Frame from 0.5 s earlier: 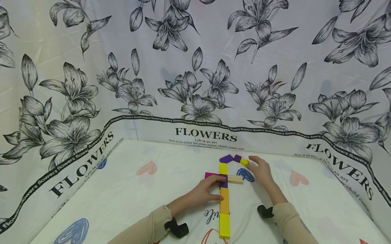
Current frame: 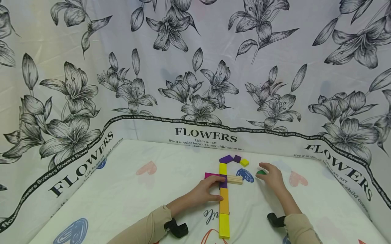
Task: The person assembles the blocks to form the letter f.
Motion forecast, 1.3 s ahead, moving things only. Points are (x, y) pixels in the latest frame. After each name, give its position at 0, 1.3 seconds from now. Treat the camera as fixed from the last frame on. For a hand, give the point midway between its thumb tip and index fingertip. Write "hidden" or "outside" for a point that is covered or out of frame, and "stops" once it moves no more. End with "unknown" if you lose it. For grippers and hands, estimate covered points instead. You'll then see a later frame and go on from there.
small green block: (261, 173) (253, 168)

